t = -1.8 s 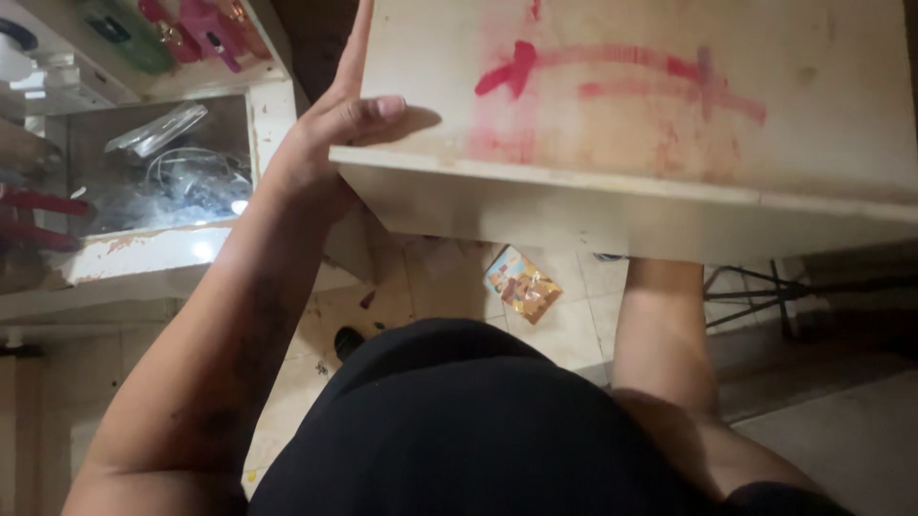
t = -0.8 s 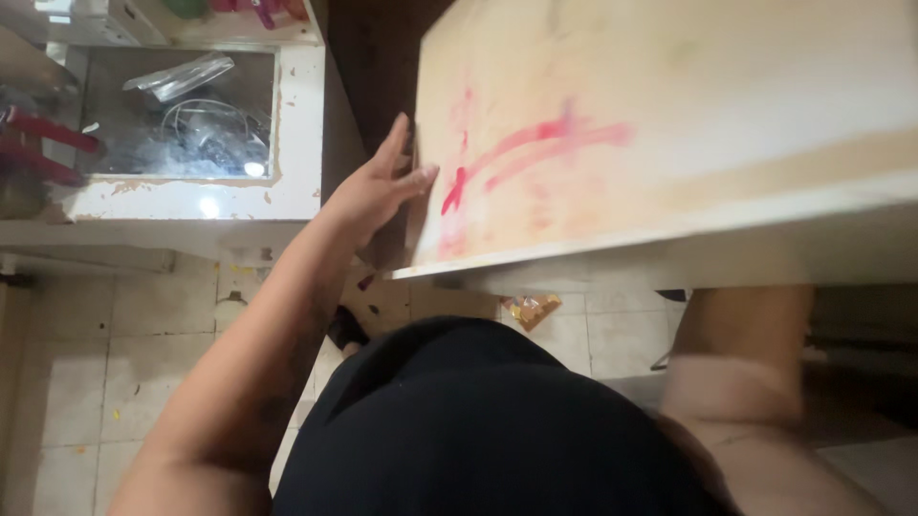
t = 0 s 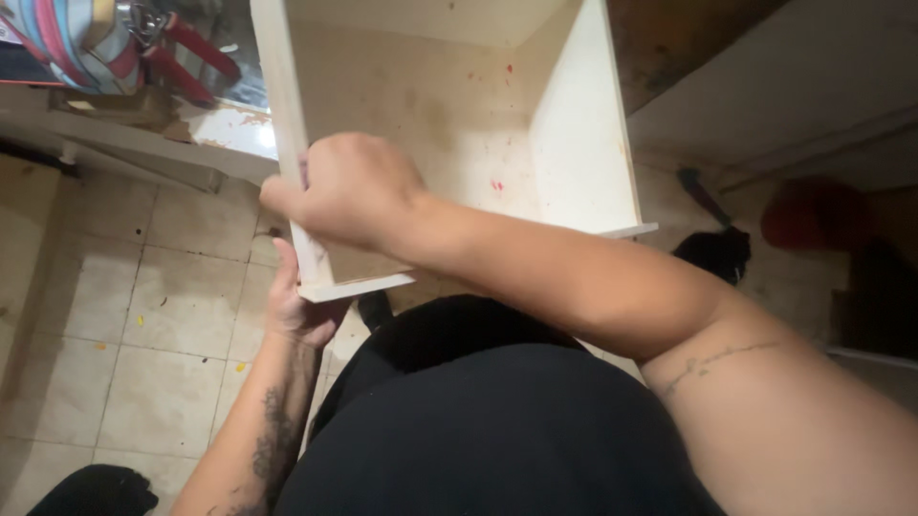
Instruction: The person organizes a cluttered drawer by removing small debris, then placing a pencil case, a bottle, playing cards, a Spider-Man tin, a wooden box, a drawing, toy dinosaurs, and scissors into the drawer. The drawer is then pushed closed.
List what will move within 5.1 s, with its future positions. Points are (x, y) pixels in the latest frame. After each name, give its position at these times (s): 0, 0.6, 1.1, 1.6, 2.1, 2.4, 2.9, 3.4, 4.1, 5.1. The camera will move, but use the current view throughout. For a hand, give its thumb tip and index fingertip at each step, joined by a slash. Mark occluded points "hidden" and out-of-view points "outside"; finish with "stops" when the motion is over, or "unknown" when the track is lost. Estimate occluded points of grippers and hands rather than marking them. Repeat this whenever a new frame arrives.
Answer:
white wooden drawer: (452, 129) (365, 147) (409, 172) (395, 175) (380, 159) (377, 159) (389, 137) stops
small toy dinosaur and red clip trinkets: hidden hidden (395, 195) (330, 269) (325, 260) (317, 263) (319, 250) stops
small wooden box with fox picture: hidden hidden hidden hidden hidden hidden hidden (118, 16) (318, 85) outside
red-handled hand gripper: (175, 50) (175, 50) (175, 50) (175, 50) (175, 50) (175, 50) (175, 50) (175, 50) (175, 50) (373, 62)
left hand: (272, 237)/(329, 224) (256, 236)/(296, 227) (260, 257)/(287, 253) (222, 250)/(264, 244) (222, 246)/(262, 240) (225, 247)/(263, 242) (167, 120)/(101, 97) (197, 68)/(132, 41) (208, 95)/(195, 62) (358, 100)/(317, 29)
right hand: (279, 188)/(317, 209) (192, 229)/(245, 250) (402, 186)/(384, 196) (356, 262)/(333, 271) (344, 248)/(336, 241) (337, 260)/(332, 252) (334, 221)/(335, 212) (336, 109)/(335, 110) (344, 102)/(361, 98) (416, 101)/(399, 87)

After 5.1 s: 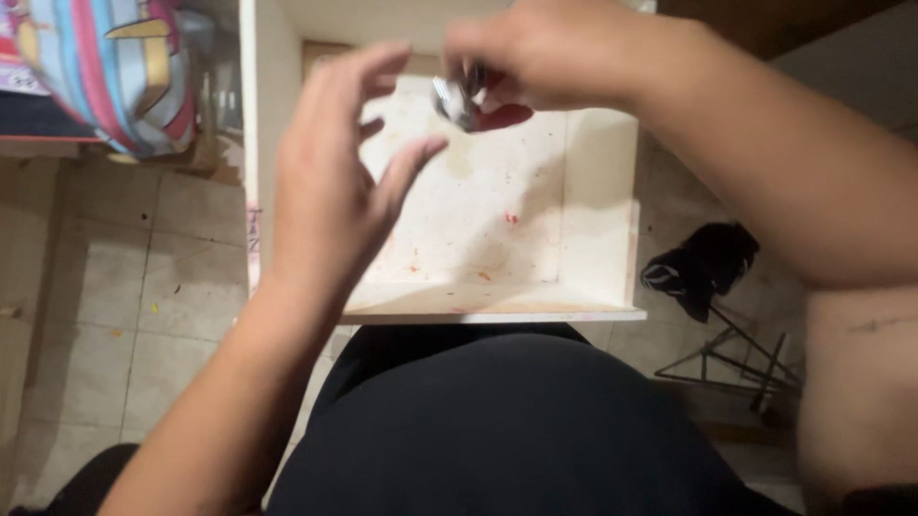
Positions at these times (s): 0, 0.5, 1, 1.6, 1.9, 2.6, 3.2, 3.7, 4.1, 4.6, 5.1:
red-handled hand gripper: (476, 103) (564, 101) (591, 39) stops
clear bottle with red cap: hidden hidden hidden (521, 183) (450, 121) (462, 148) (475, 149) (455, 148) (456, 148) (457, 149) (435, 125)
left hand: (442, 138)/(400, 53) (323, 132)/(267, 67) unknown
right hand: (481, 104)/(458, 83) (544, 116)/(537, 117) (510, 140)/(488, 110) (568, 128)/(617, 110) (559, 75)/(568, 114) (582, 137)/(576, 95) (574, 136)/(569, 85) (557, 123)/(571, 105) (566, 112)/(570, 112) (561, 111)/(578, 111) (553, 76)/(568, 142)

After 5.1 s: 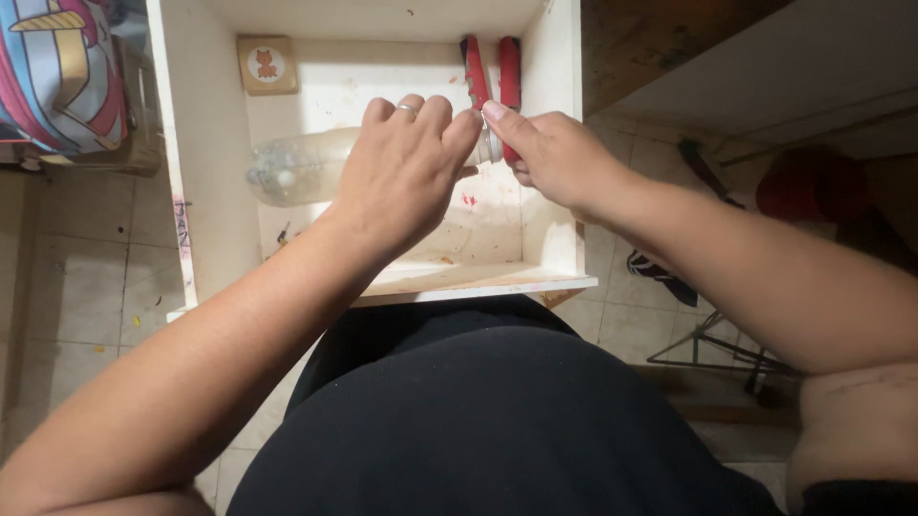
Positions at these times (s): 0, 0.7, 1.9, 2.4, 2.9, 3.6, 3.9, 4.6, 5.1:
clear bottle with red cap: (376, 158) (532, 136) (437, 258) (382, 257) stops
striped unicorn pencil case: (57, 72) (57, 72) (57, 72) outside outside (322, 64) (325, 71) (218, 102) (196, 101)
left hand: (472, 166)/(465, 125) (562, 150)/(530, 91) outside outside outside (14, 150)/outside (39, 151)/(9, 170) (39, 129)/outside (24, 195)/outside
right hand: (491, 106)/(515, 167) (543, 77)/(557, 94) (438, 265)/(437, 219) (304, 214)/(309, 186) (224, 114)/(244, 47) (358, 53)/(373, 47) (372, 46)/(408, 6) (216, 90)/(207, 34) (108, 157)/(86, 102)

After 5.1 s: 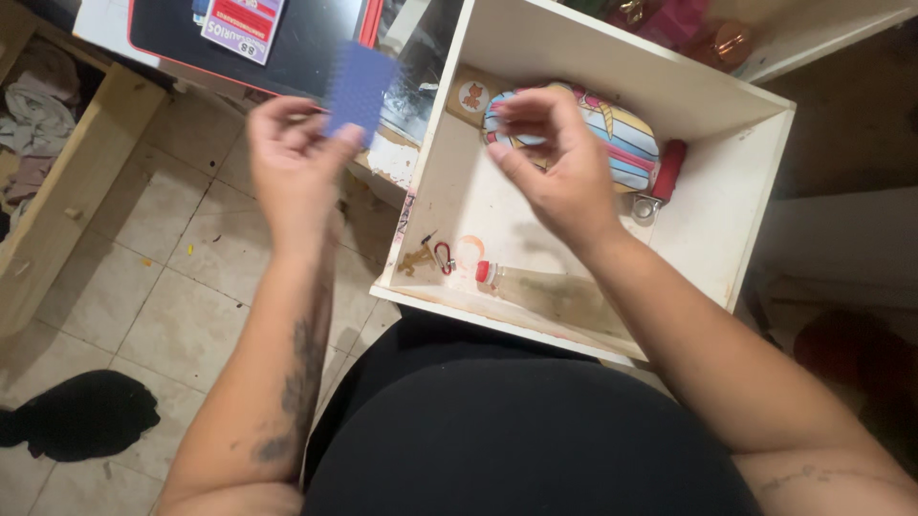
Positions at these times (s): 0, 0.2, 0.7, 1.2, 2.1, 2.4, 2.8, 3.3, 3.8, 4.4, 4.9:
blue-backed playing card: (359, 93) (414, 129) (400, 140) (400, 140) (400, 140) (400, 140) (400, 140) (400, 140) (400, 140) (357, 182) (484, 224)
stack of colorful trading cards: (241, 23) (241, 23) (261, 10) (287, 20) (308, 16) (381, 24) (608, 143) (519, 218) (577, 223) (544, 242) (440, 246)
left hand: (352, 137)/(304, 108) (398, 132)/(344, 83) (296, 18)/outside (298, 24)/outside (306, 20)/outside outside (554, 145)/(494, 78) (459, 115)/(481, 110) (357, 149)/(332, 152) (341, 194)/(337, 176) (252, 180)/(261, 189)
right hand: (496, 147)/(511, 103) (491, 138)/(493, 97) (522, 165)/(524, 143) (514, 174)/(518, 151) (506, 172)/(511, 152) (517, 163)/(525, 122) (593, 116)/(548, 83) (507, 228)/(481, 213) (592, 230)/(525, 201) (570, 219)/(528, 173) (484, 229)/(482, 152)

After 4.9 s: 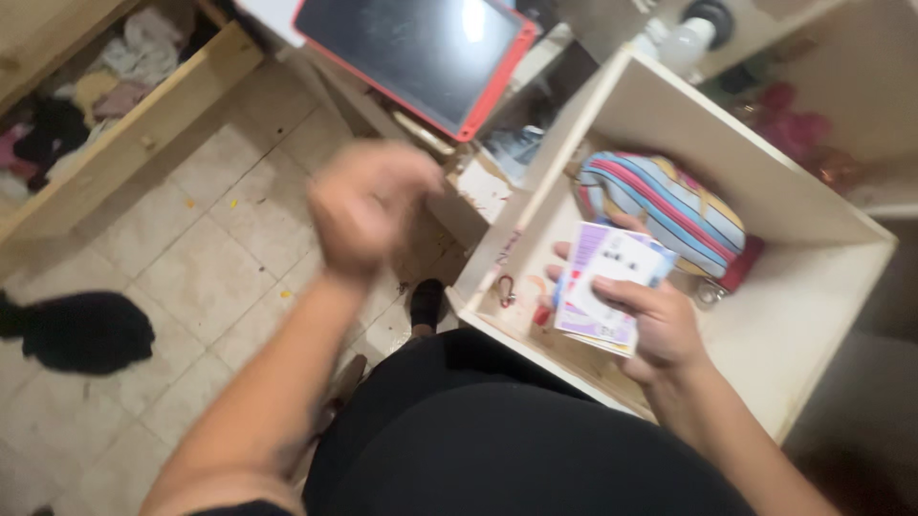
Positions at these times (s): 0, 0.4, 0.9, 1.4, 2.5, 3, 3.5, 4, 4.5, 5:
blue-backed playing card: (617, 280) (672, 267) (685, 286) (660, 264) hidden hidden hidden hidden hidden hidden
stack of colorful trading cards: (605, 290) (664, 282) (679, 302) (643, 274) (844, 279) (836, 272) (811, 258) (802, 255) (786, 260) (763, 286)
red Spider-Man pencil case: hidden hidden outside (497, 116) (701, 245) (684, 251) (671, 267) (671, 248) (665, 257) (642, 285)
left hand: (423, 174)/(424, 183) outside outside (484, 125)/(464, 139) (642, 273)/(653, 262) (621, 281)/(634, 269) (614, 274)/(625, 262) (611, 261)/(624, 252) (601, 260)/(619, 252) (595, 249)/(608, 249)
right hand: (597, 282)/(607, 213) (650, 277)/(673, 214) (668, 286)/(685, 223) (603, 278)/(639, 229) (818, 247)/(818, 242) (778, 263)/(801, 240) (750, 250)/(779, 236) (746, 258)/(777, 228) (737, 262)/(761, 234) (714, 312)/(721, 281)

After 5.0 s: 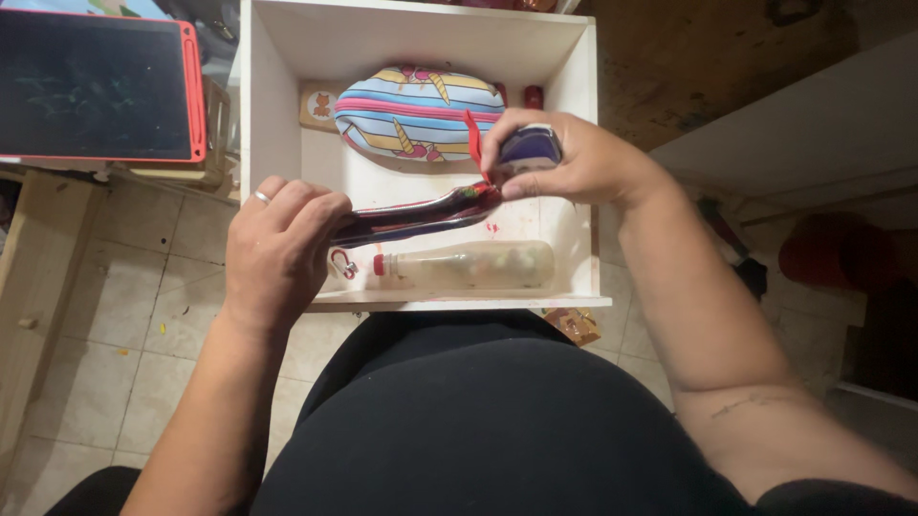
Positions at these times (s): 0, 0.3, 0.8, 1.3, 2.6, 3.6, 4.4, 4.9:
stack of colorful trading cards: (528, 148) (538, 121) (488, 69) (441, 106) (469, 74) (467, 58) (485, 113) (469, 136)
red Spider-Man pencil case: (413, 216) (421, 201) (444, 155) (432, 158) (368, 194) (388, 158) (404, 184) (415, 147)
left hand: (345, 211)/(345, 207) (357, 211)/(364, 196) (426, 211)/(419, 177) (419, 159)/(428, 185) (379, 119)/(358, 66) (449, 206)/(392, 94) (420, 140)/(392, 73) (393, 114)/(386, 120)
right hand: (505, 197)/(492, 165) (507, 174)/(505, 131) (475, 79)/(455, 54) (407, 119)/(409, 90) (430, 69)/(419, 77) (446, 96)/(433, 81) (444, 88)/(444, 88) (461, 138)/(439, 109)

